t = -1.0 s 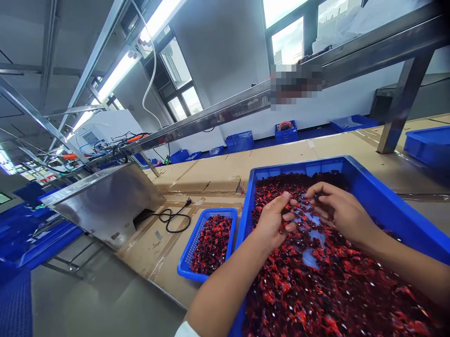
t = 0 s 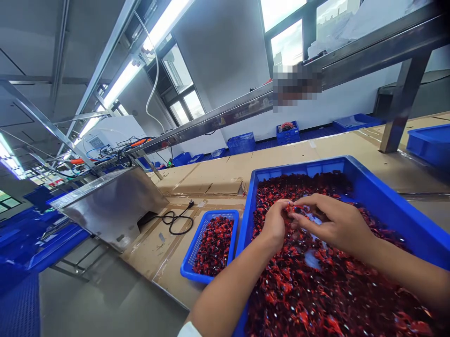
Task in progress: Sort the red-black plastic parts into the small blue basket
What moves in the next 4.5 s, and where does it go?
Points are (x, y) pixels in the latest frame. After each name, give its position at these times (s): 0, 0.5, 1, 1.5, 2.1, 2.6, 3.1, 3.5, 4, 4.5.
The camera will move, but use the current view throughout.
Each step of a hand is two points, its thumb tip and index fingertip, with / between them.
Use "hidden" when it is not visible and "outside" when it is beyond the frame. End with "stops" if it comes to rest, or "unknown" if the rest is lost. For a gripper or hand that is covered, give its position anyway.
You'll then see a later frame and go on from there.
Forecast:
handful of red-black plastic parts: (289, 215) (291, 211) (290, 219) (289, 220) (288, 219) (291, 218) (285, 221) (290, 215) (302, 214) (295, 205)
left hand: (292, 199)/(293, 206) (291, 192)/(297, 204) (294, 207)/(296, 199) (292, 194)/(296, 202) (288, 201)/(293, 210) (291, 207)/(302, 212) (287, 210)/(288, 207) (293, 215)/(295, 202) (297, 203)/(308, 216) (293, 191)/(299, 194)
right hand: (295, 213)/(293, 206) (301, 193)/(303, 197) (302, 200)/(295, 195) (310, 193)/(312, 204) (296, 212)/(283, 210) (295, 216)/(284, 207) (305, 193)/(308, 204) (293, 207)/(298, 212) (306, 217)/(307, 217) (305, 204)/(303, 199)

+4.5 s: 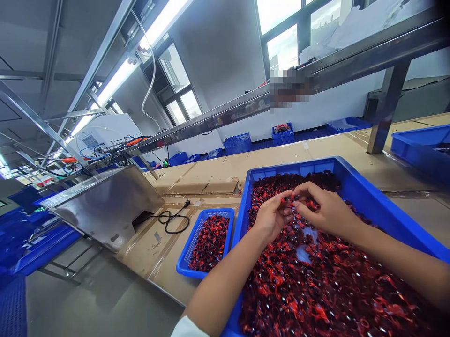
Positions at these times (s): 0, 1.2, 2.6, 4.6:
handful of red-black plastic parts: (287, 202) (286, 211) hidden hidden
left hand: (284, 189)/(291, 192) (280, 205)/(286, 209) (400, 323)/(353, 269) (327, 241)/(312, 250)
right hand: (296, 201)/(295, 196) (292, 217)/(284, 210) (286, 207)/(289, 204) unknown

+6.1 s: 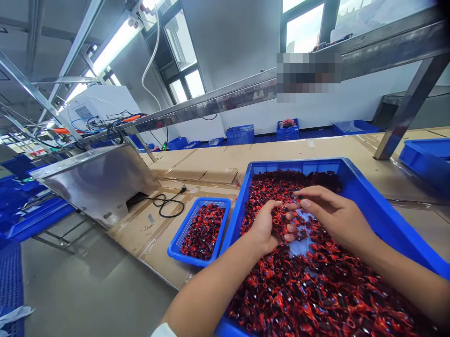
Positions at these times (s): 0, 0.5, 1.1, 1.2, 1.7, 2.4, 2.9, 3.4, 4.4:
handful of red-black plastic parts: (281, 223) (286, 224) (294, 228) (294, 230) (286, 217) (285, 216) (282, 231) (282, 236) (287, 237)
left hand: (284, 203)/(290, 207) (292, 201)/(291, 192) (306, 214)/(303, 224) (310, 215)/(306, 226) (296, 213)/(293, 193) (297, 214)/(298, 201) (287, 207)/(287, 218) (295, 221)/(294, 227) (292, 202)/(296, 228)

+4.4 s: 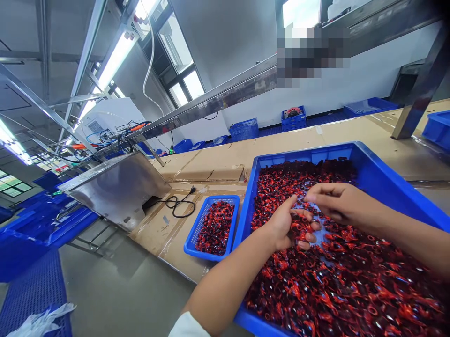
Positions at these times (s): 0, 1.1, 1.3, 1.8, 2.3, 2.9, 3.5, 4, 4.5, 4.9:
handful of red-black plastic parts: (299, 228) (294, 219) (295, 219) (298, 223) (292, 218) (286, 214) (290, 218) (303, 218) (295, 208) (293, 207)
left hand: (301, 193)/(307, 219) (287, 186)/(297, 214) (287, 186)/(298, 216) (291, 182)/(302, 215) (321, 202)/(300, 221) (291, 198)/(298, 192) (295, 191)/(298, 200) (313, 192)/(304, 213) (314, 203)/(306, 210) (313, 204)/(303, 202)
right hand: (306, 194)/(308, 205) (321, 190)/(315, 183) (317, 187)/(319, 186) (313, 184)/(310, 193) unknown

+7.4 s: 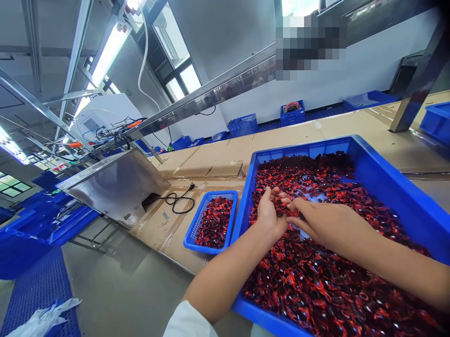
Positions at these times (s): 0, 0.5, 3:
right hand: (290, 216)/(293, 211) (294, 190)/(314, 219) (285, 212)/(271, 204)

